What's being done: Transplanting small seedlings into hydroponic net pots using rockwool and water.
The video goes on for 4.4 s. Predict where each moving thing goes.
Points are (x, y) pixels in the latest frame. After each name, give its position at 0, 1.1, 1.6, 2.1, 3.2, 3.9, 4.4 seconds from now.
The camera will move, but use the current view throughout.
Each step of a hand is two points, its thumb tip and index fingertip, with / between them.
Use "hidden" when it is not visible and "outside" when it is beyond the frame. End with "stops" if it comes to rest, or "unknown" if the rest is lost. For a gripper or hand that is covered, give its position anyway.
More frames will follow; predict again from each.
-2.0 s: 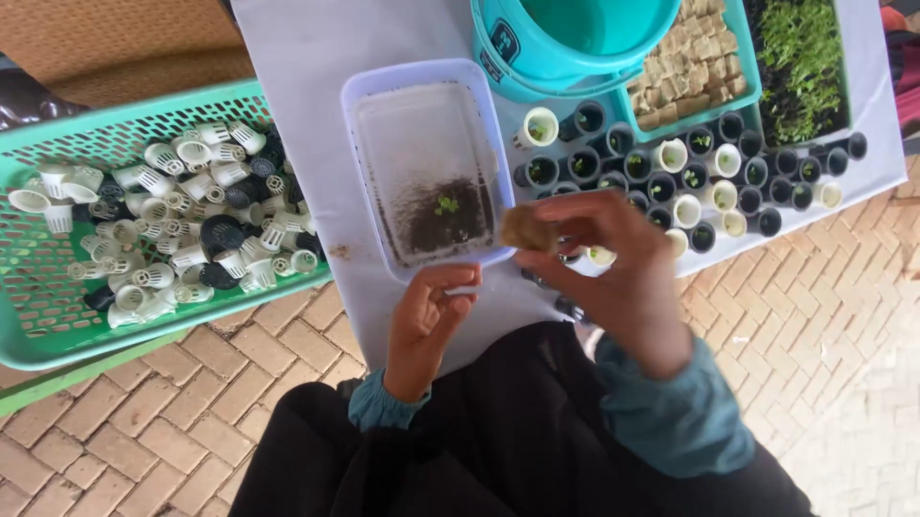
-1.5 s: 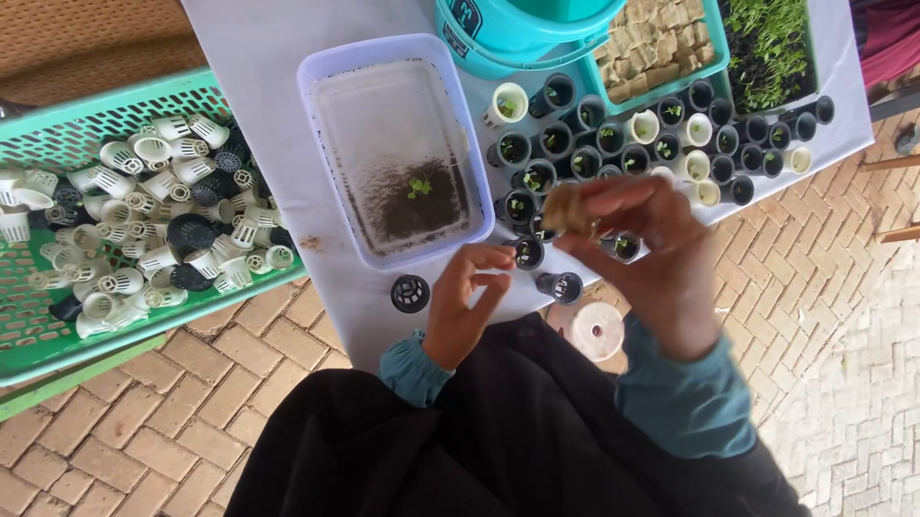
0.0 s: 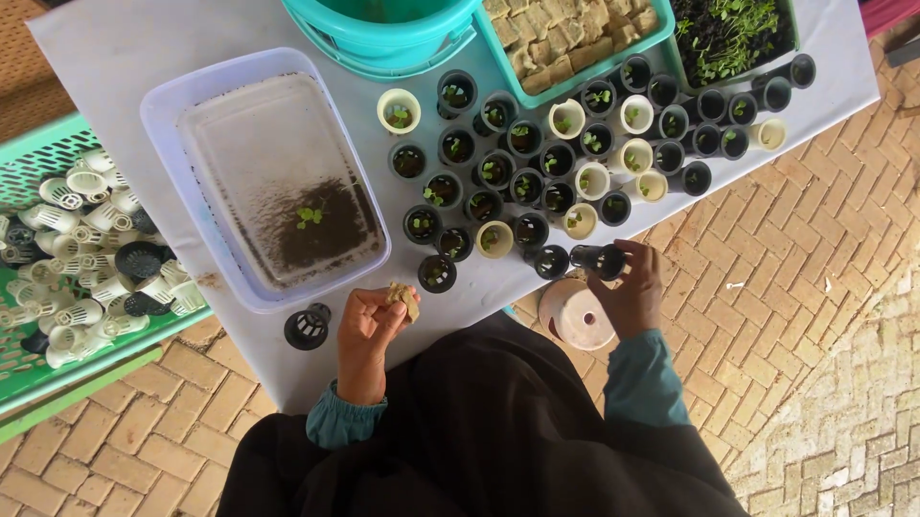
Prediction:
tan rockwool cube: (404, 300) (435, 306) (341, 336) (295, 335) (297, 284) (305, 290) (291, 290)
small green seedling: hidden hidden hidden (342, 218) (323, 272) (314, 263) (308, 270)
left hand: (400, 306)/(395, 301) (426, 318)/(427, 312) (324, 337)/(331, 331) (277, 337)/(284, 330) (281, 285)/(289, 280) (291, 295)/(294, 286) (299, 291)/(278, 281)
right hand: (588, 274)/(620, 244) (443, 324)/(449, 311) (350, 257)/(348, 234) (347, 222)/(349, 209) (320, 283)/(318, 276) (314, 273)/(312, 261) (311, 280)/(310, 270)

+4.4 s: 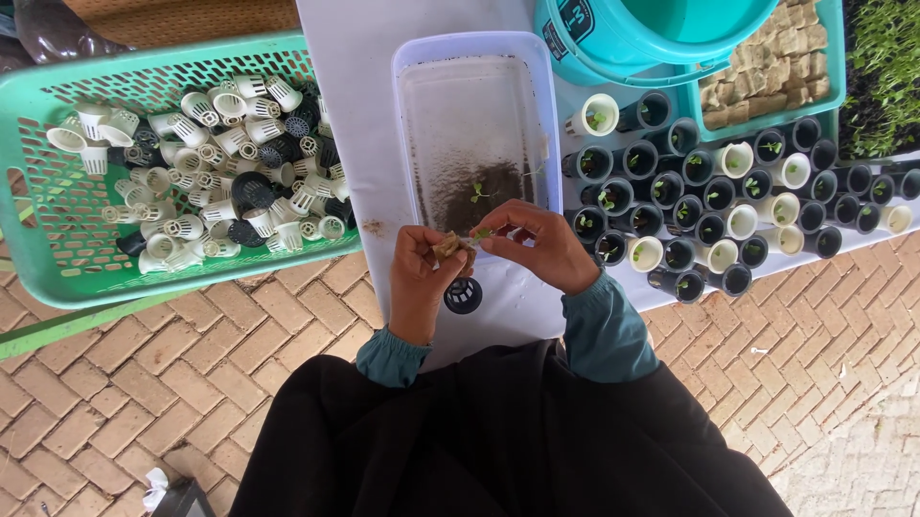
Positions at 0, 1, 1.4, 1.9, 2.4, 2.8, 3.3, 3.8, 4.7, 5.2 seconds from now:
tan rockwool cube: (453, 250) (468, 254) (455, 254) (426, 254) (458, 255) (480, 251) (504, 252) (531, 259) (505, 289) (467, 295)
small green seedling: (479, 234) (471, 231) (444, 232) (412, 230) (457, 237) (487, 241) hidden hidden (519, 265) (469, 288)
small green seedling: hidden (496, 237) (495, 240) (524, 190) (504, 206) stops
left hand: (461, 253)/(441, 239) (464, 247)/(461, 243) (453, 241)/(450, 236) (423, 240)/(420, 235) (466, 248)/(462, 245) (496, 258)/(485, 242) (496, 253)/(487, 250) (512, 258)/(513, 253) (483, 304)/(472, 283) (466, 314)/(456, 276)
right hand: (486, 245)/(482, 234) (499, 241)/(496, 238) (515, 241)/(515, 242) (547, 194)/(547, 191) (514, 209)/(523, 184) (502, 245)/(499, 229) (528, 251)/(529, 240) (537, 241)/(544, 233) (519, 291)/(518, 278) (475, 299)/(479, 290)

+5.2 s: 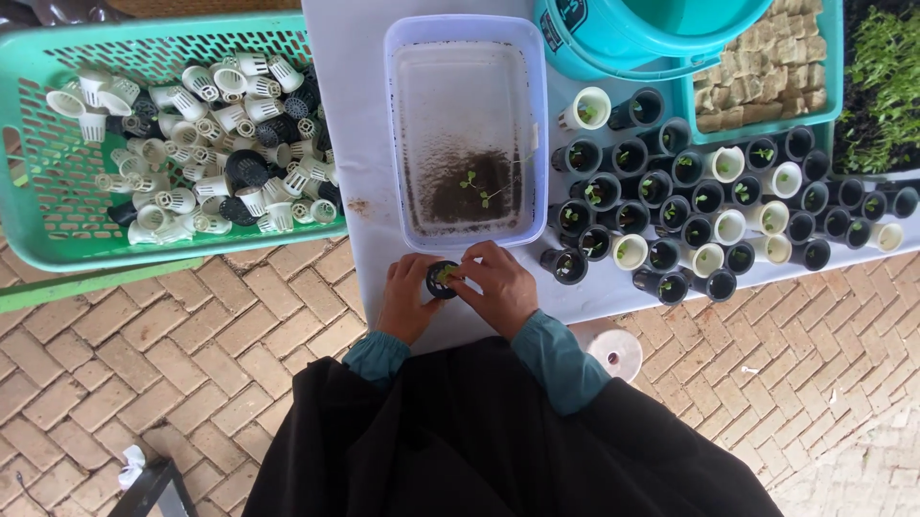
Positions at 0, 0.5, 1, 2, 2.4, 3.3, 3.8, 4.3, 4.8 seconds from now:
black net pot: (441, 280) (461, 290) (531, 288) outside outside stops
small green seedling: (448, 271) (479, 278) (513, 285) hidden hidden hidden hidden hidden hidden
left hand: (446, 300)/(438, 260) (452, 309)/(459, 268) (497, 311)/(508, 263) (666, 289)/(665, 266) (665, 278)/(665, 257) (604, 220)/(606, 202) (545, 218)/(547, 199) (516, 232)/(518, 215) (518, 227)/(521, 209)
right hand: (453, 282)/(457, 274) (466, 291)/(466, 286) (514, 314)/(537, 286) (899, 236)/outside (883, 226)/(908, 219) unknown

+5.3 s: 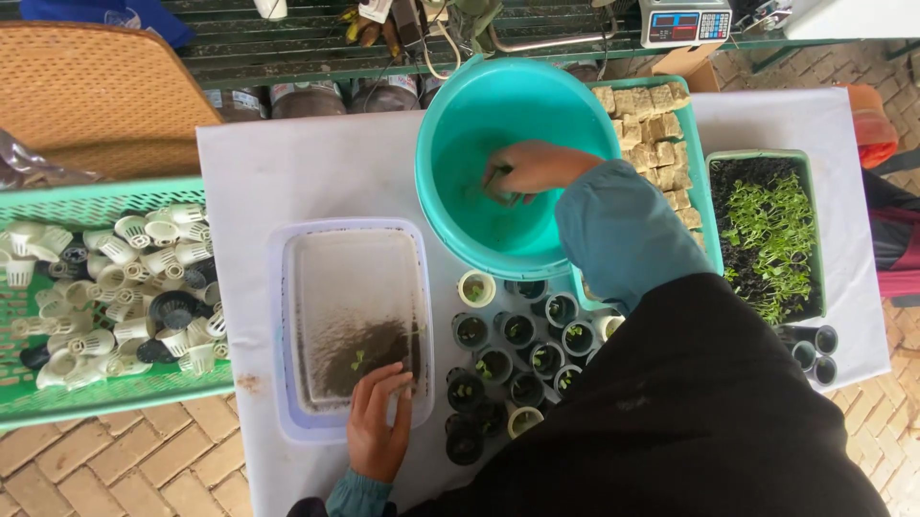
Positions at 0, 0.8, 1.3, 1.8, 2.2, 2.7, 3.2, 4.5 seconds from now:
black net pot with seedling: (571, 466) (571, 466) (571, 466) (571, 466) (571, 466) (571, 466) (571, 466) (575, 423)
tan rockwool cube: (499, 187) (542, 133) (586, 154) (474, 314) (394, 426) (360, 429) (370, 425) (332, 408)
left hand: (405, 391)/(403, 378) (411, 426)/(410, 412) (453, 472)/(452, 462) (417, 474)/(417, 461) (366, 485)/(365, 461) (349, 455)/(345, 431) (356, 433)/(349, 426) (320, 413)/(315, 408)
right hand: (493, 196)/(487, 188) (534, 140)/(531, 127) (592, 172)/(592, 148) (602, 338)/(597, 321) (393, 446)/(410, 411) (376, 447)/(378, 423) (385, 428)/(385, 417) (555, 431)/(570, 419)

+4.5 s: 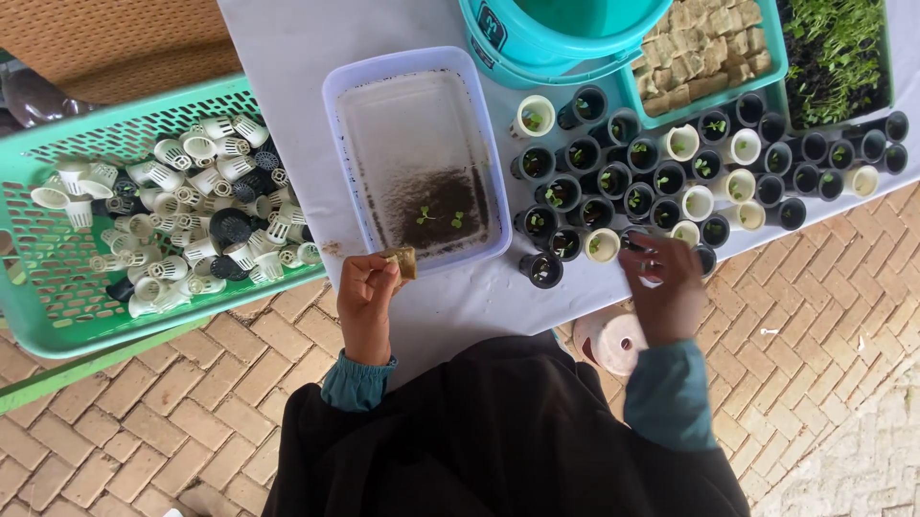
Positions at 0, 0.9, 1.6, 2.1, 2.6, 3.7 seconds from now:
black net pot with seedling: (640, 248) (648, 275) (648, 275) (648, 275) (648, 275) hidden
small green seedling: (457, 220) (463, 220) (425, 249) (434, 257) (470, 262) (546, 188)
tan rockwool cube: (401, 263) (402, 259) (417, 258) (434, 277) (472, 278) (536, 193)
left hand: (391, 267)/(385, 265) (388, 264)/(387, 259) (406, 264)/(406, 259) (421, 280)/(419, 272) (473, 288)/(456, 284) (343, 312)/(338, 306)
right hand: (621, 256)/(636, 240) (467, 220)/(471, 212) (433, 256)/(436, 251) (437, 258)/(442, 248) (488, 285)/(481, 267) (549, 206)/(563, 199)

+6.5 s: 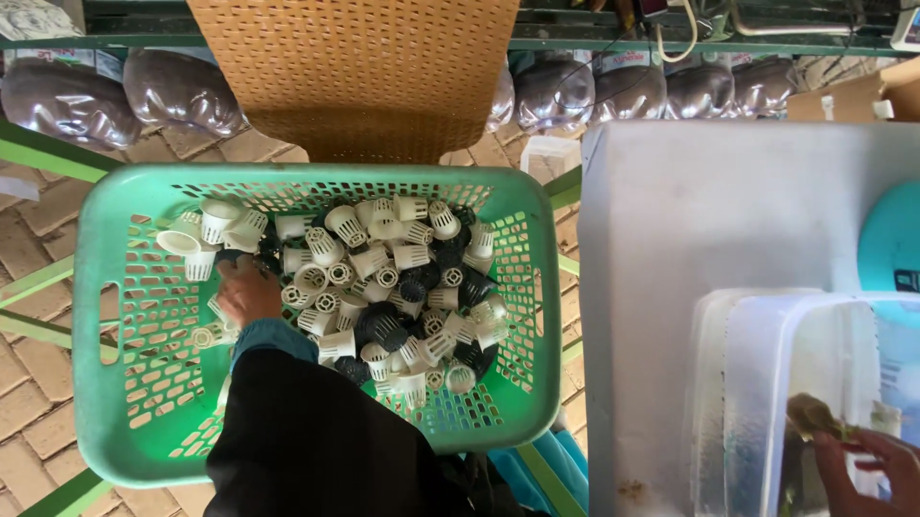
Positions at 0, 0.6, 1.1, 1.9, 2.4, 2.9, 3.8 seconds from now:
small green seedling: (848, 431) (911, 472) outside outside outside hidden hidden
tan rockwool cube: (812, 416) (863, 458) outside outside outside hidden hidden
dark grey net pot: hidden (278, 393) outside outside outside outside outside
black slotted net pot: hidden (295, 470) outside outside outside outside outside
left hand: (267, 271)/(249, 262) (262, 444)/(231, 433) outside outside outside outside outside
right hand: (838, 445)/(851, 441) (886, 478)/(909, 480) outside outside outside outside outside

